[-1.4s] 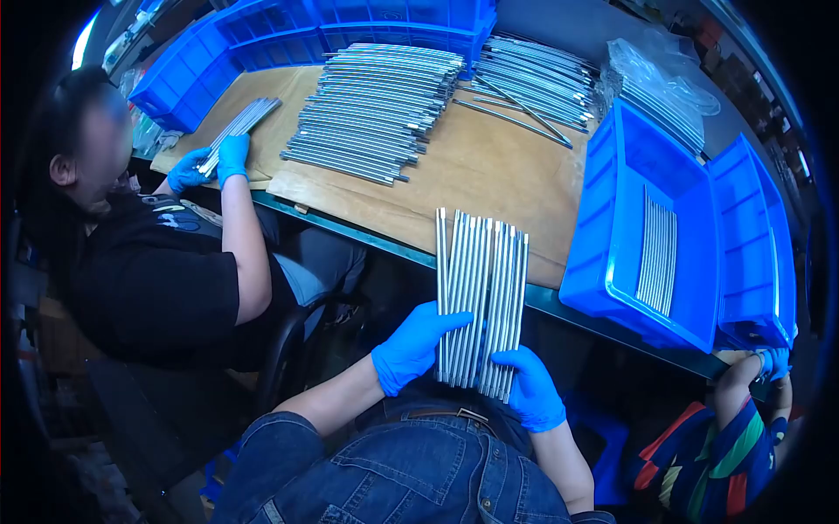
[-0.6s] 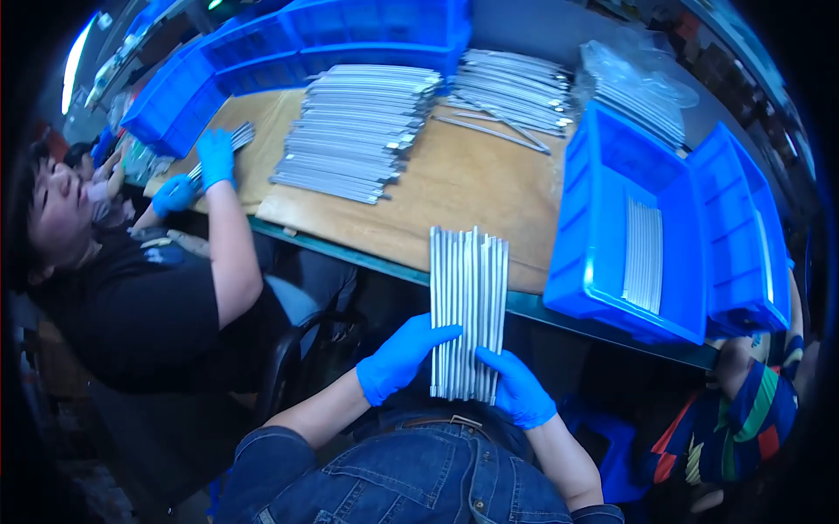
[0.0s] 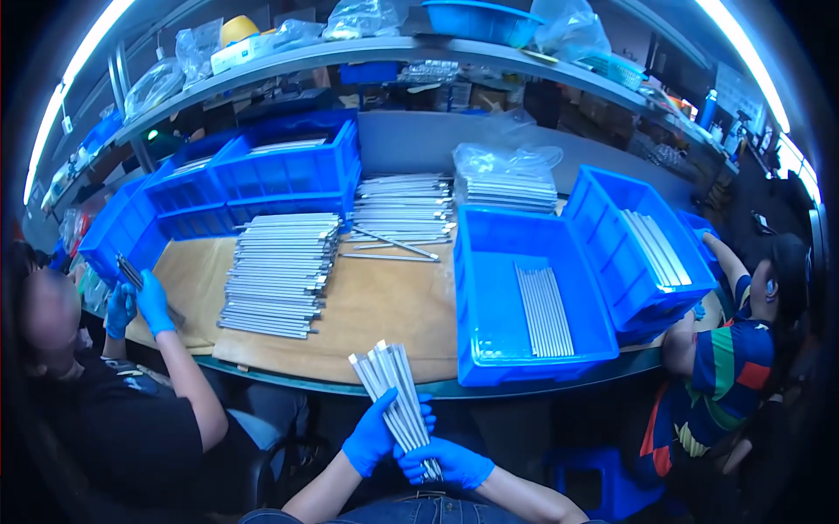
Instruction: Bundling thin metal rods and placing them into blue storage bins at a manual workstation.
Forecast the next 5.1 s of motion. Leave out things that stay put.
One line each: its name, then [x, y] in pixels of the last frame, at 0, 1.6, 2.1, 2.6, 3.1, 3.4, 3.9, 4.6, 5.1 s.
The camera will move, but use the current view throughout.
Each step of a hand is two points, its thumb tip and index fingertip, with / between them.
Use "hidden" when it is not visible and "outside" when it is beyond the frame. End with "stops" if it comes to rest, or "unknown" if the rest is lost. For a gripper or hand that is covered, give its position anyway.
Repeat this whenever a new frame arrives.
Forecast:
bundle of thin metal rods: [397, 409] [330, 309] [325, 314] [325, 314] [328, 296] [334, 259] [517, 252] [521, 325] [505, 326]
left hand: [400, 400]/[424, 395] [366, 315]/[356, 295] [357, 319]/[347, 300] [355, 316]/[346, 300] [342, 284]/[336, 278] [331, 225]/[333, 225] [500, 356]/[501, 315] [496, 384]/[518, 366] [492, 385]/[512, 367]
right hand: [405, 455]/[398, 457] [551, 272]/[547, 273] [546, 276]/[539, 277] [553, 281]/[549, 278] [445, 251]/[441, 228] [372, 318]/[373, 268] [505, 275]/[508, 265] [511, 338]/[535, 329] [495, 349]/[519, 340]

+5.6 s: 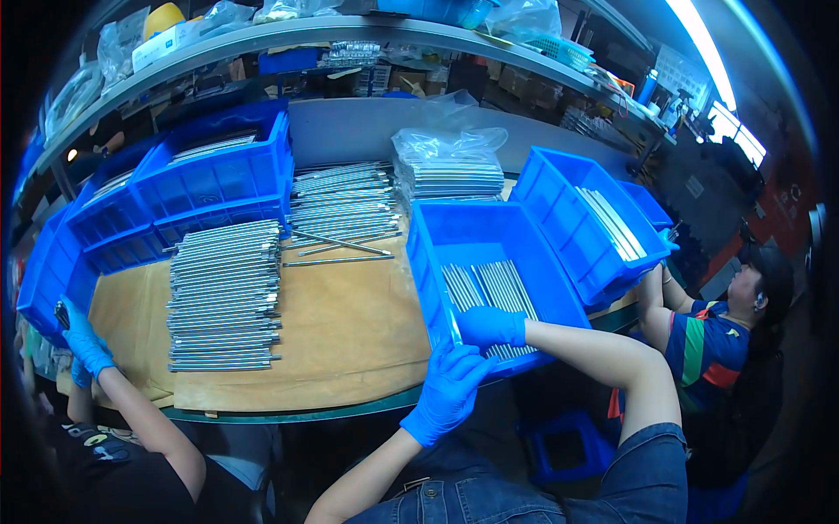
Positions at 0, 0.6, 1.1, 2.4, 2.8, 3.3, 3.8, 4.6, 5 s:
bundle of thin metal rods: hidden hidden hidden [353, 243] [353, 251] [346, 256] [348, 254] [349, 253] [354, 272]
left hand: [474, 380]/[496, 359] [476, 379]/[495, 360] [482, 379]/[503, 359] [297, 357]/[295, 348] stops
right hand: [461, 347]/[463, 339] [444, 342]/[443, 335] [410, 242]/[403, 232] [333, 234]/[349, 228] [338, 271]/[343, 243] [348, 291]/[333, 249] [353, 274]/[339, 254] [352, 269]/[342, 251] [356, 285]/[345, 271]

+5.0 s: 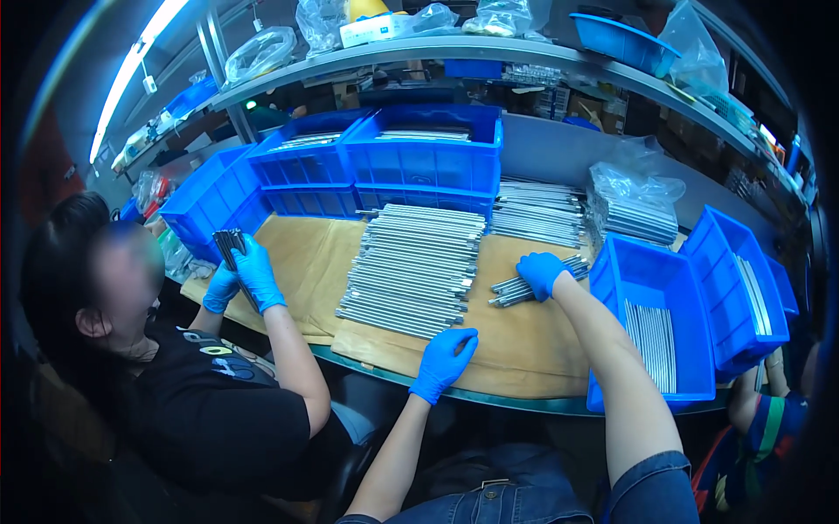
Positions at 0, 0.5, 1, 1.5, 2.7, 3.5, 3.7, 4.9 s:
bundle of thin metal rods: [539, 280] [544, 281] [548, 282] [546, 286] [545, 258] [530, 292] [532, 314] [538, 319]
left hand: [476, 338]/[475, 330] [476, 339]/[475, 331] [478, 338]/[475, 330] [477, 338]/[474, 330] [477, 336]/[476, 329] [536, 336]/[525, 309] [530, 359]/[527, 323] [570, 325]/[580, 312]
right hand: [538, 293]/[531, 277] [538, 296]/[534, 284] [540, 293]/[535, 284] [541, 295]/[536, 287] [533, 260]/[529, 245] [509, 308]/[509, 290] [515, 326]/[516, 305] [506, 352]/[507, 345]

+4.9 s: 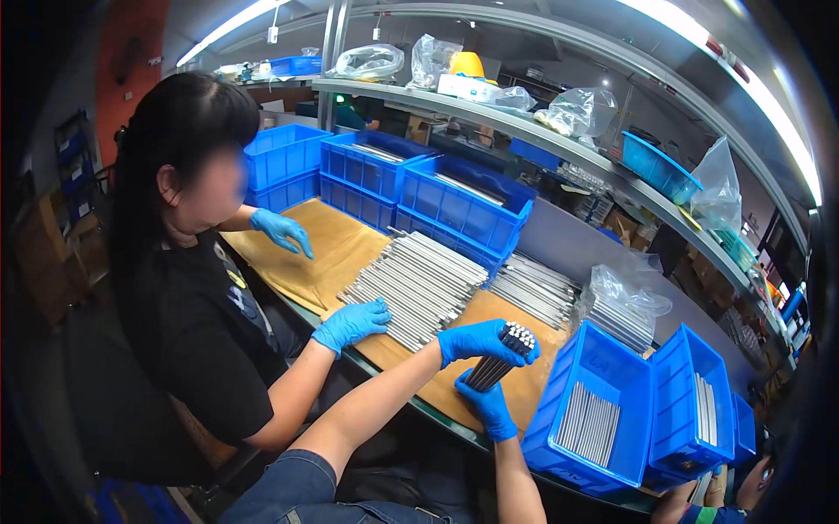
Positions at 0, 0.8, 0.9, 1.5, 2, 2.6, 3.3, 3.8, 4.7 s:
bundle of thin metal rods: [498, 359] [477, 434] [468, 439] [469, 430] [473, 437] [476, 438] [473, 442] [461, 444] [455, 442]
left hand: [521, 364]/[533, 359] [484, 439]/[487, 448] [474, 448]/[477, 458] [474, 433]/[474, 443] [480, 446]/[482, 454] [487, 450]/[487, 462] [480, 453]/[482, 463] [459, 452]/[463, 463] [451, 450]/[453, 452]
right hand: [461, 383]/[464, 378] [469, 460]/[463, 458] [457, 462]/[455, 461] [457, 445]/[459, 447] [463, 465]/[465, 465] [462, 466]/[466, 474] [452, 474]/[442, 467] stops

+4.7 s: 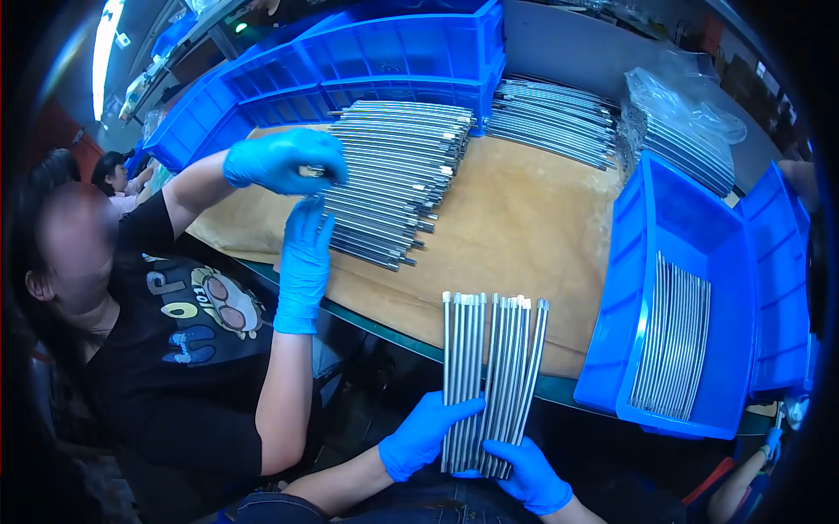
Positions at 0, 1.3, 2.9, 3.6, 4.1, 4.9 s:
bundle of thin metal rods: [488, 384] [470, 381] [492, 378] [501, 367] stops
left hand: [481, 403]/[488, 397] [470, 406]/[474, 393] [485, 401]/[492, 388] [482, 387]/[499, 383] [490, 410]/[505, 403] [490, 415]/[502, 407]
right hand: [485, 445]/[474, 424] [481, 445]/[475, 429] [498, 439]/[492, 419] [503, 439]/[473, 418] [513, 432]/[483, 422] [513, 436]/[483, 429]

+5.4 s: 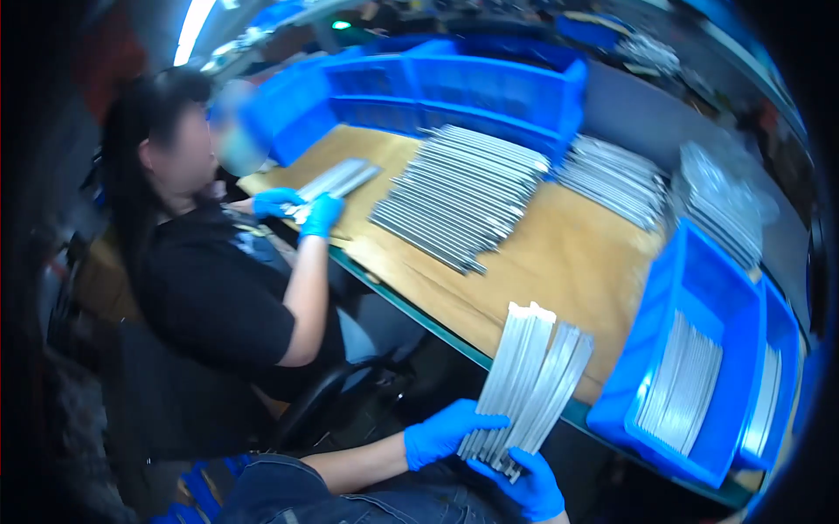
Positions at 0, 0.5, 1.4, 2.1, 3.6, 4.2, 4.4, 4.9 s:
left hand: [505, 421]/[515, 420] [493, 422]/[503, 423] [487, 422]/[494, 421] [493, 428]/[500, 420] [468, 370]/[472, 360] [455, 365]/[458, 356] [512, 413]/[509, 400] [475, 345]/[470, 340]
right hand: [516, 447]/[499, 426] [507, 457]/[492, 433] [499, 461]/[490, 442] [507, 460]/[497, 441] [519, 439]/[483, 412] [538, 418]/[486, 404] stops

